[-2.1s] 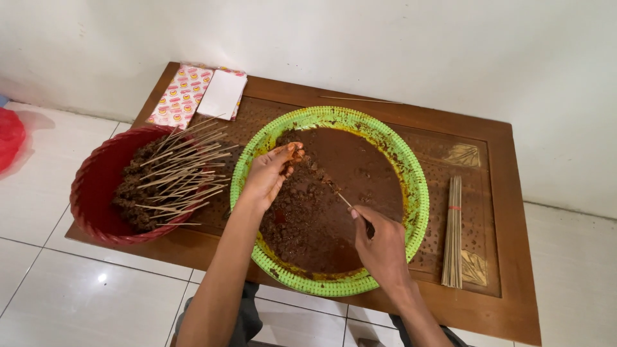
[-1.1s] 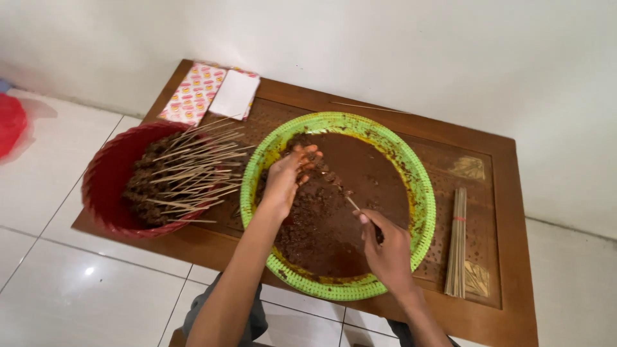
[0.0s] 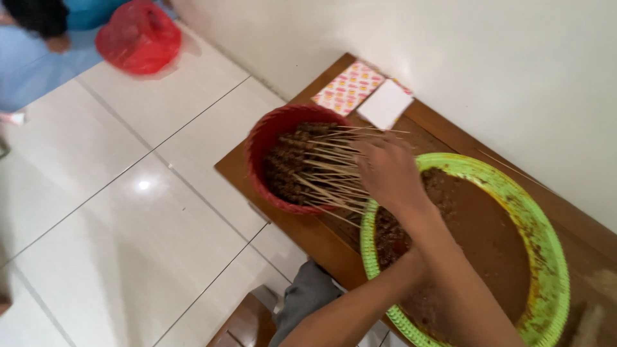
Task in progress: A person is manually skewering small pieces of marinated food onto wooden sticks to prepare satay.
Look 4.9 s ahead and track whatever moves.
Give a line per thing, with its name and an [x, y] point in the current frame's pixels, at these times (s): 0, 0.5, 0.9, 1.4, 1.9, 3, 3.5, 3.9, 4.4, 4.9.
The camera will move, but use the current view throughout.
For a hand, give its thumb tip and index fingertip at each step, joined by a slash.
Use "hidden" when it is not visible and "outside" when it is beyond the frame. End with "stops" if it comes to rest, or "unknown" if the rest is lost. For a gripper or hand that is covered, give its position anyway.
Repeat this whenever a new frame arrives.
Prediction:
wooden satay skewer with meat: hidden hidden [513, 307] outside outside [602, 265] outside [586, 280] [566, 272] [524, 289]
left hand: [406, 232]/[402, 230] [370, 237]/[363, 219] [378, 232]/[368, 211] [394, 240]/[383, 217] [402, 249]/[396, 225] [410, 225]/[404, 207] [403, 222]/[395, 202] [387, 220]/[389, 205] [374, 223]/[380, 214] [373, 225]/[377, 219]
right hand: [354, 161]/[353, 151] [521, 245]/[524, 237] [525, 293]/[522, 294] outside outside [505, 304]/[490, 300] [529, 309]/[506, 309] [520, 315]/[502, 298] [554, 316]/[536, 288] [520, 311]/[517, 285]

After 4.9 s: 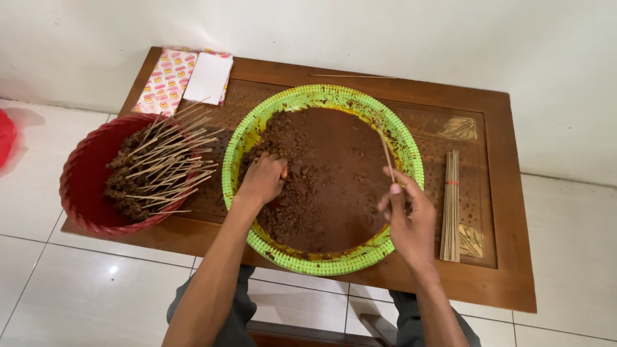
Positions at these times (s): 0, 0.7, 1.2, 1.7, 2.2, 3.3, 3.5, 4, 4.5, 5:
wooden satay skewer with meat: [391, 173] [353, 183] [341, 188] [344, 191] [346, 187] [355, 183] [355, 184] [345, 188] stops
small marinated meat piece: hidden [305, 146] [312, 152] [320, 158] [336, 172] [350, 176] [351, 177] [341, 185] stops
left hand: [280, 182]/[283, 175] [299, 144]/[302, 140] [309, 149]/[309, 146] [317, 158]/[319, 152] [334, 174]/[335, 167] [299, 184]/[304, 168] [296, 180]/[299, 175] [296, 145]/[299, 144] [302, 148]/[303, 143] [305, 153]/[305, 146]
right hand: [395, 193]/[386, 172] [366, 201]/[356, 185] [353, 202]/[342, 186] [352, 203]/[342, 187] [357, 199]/[354, 196] [369, 197]/[363, 199] [370, 198]/[363, 200] [361, 200]/[354, 202] stops

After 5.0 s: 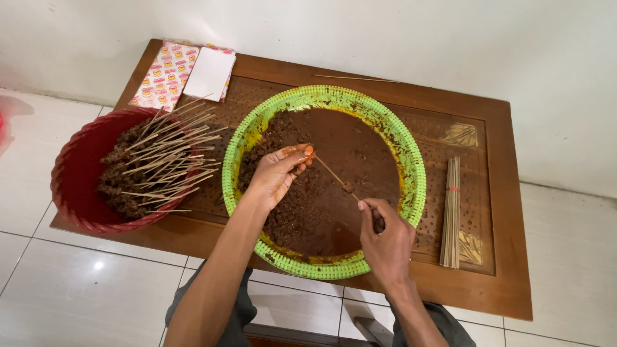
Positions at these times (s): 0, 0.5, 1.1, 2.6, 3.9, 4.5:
left hand: [308, 155]/[308, 147] [316, 163]/[317, 156] [316, 160]/[315, 160] [299, 148]/[304, 143] stops

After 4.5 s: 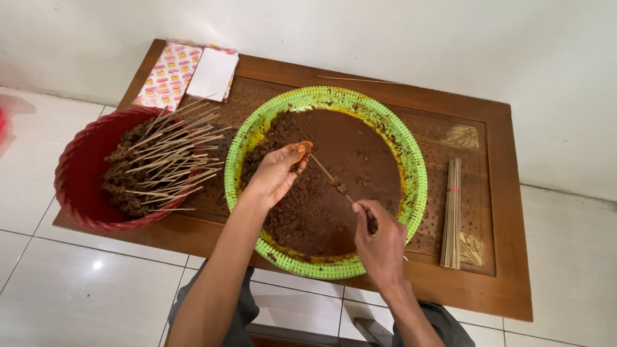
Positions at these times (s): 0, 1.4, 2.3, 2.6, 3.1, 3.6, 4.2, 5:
left hand: [302, 150]/[307, 146] [311, 150]/[312, 144] [329, 169]/[332, 164] [329, 162]/[332, 159] [336, 176]/[338, 171] [311, 145]/[310, 140] [274, 173]/[277, 163] [294, 164]/[298, 156]

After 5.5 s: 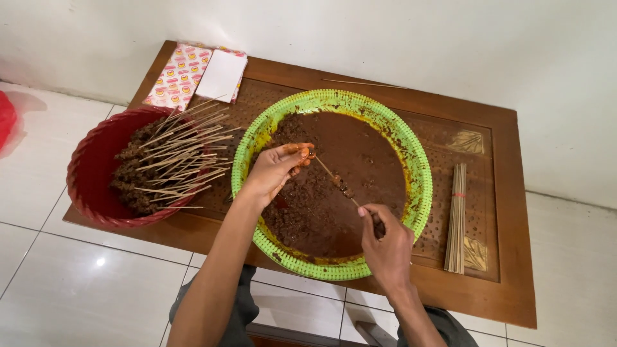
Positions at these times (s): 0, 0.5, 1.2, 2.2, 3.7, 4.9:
wooden satay skewer with meat: [348, 195] [349, 196] [352, 194] [355, 191] [349, 196] [360, 189]
left hand: [306, 154]/[311, 148] [308, 156]/[315, 150] [320, 168]/[326, 162] [290, 191]/[293, 193] [309, 156]/[315, 153] [283, 193]/[293, 181]
right hand: [362, 212]/[358, 212] [363, 212]/[359, 212] [365, 210]/[360, 211] [370, 208]/[365, 210] [366, 210]/[359, 213] [375, 208]/[367, 208]

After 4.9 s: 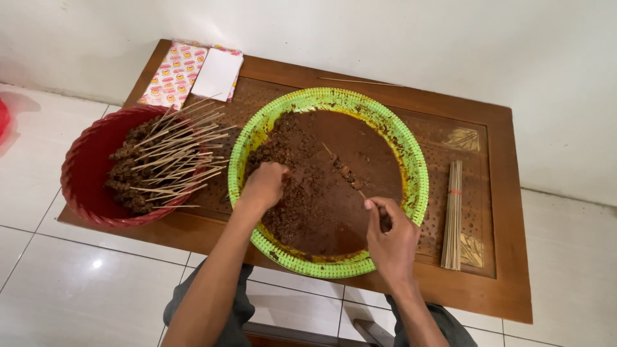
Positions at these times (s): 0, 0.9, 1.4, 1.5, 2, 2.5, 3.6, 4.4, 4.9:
wooden satay skewer with meat: [357, 187] [345, 191] stops
left hand: [280, 192]/[290, 180] [298, 150]/[302, 145] [303, 148]/[306, 149] [301, 147]/[305, 148] [304, 151]/[305, 147] [307, 156]/[310, 151] [312, 161]/[315, 157] [311, 157]/[316, 152] [313, 156]/[311, 141]

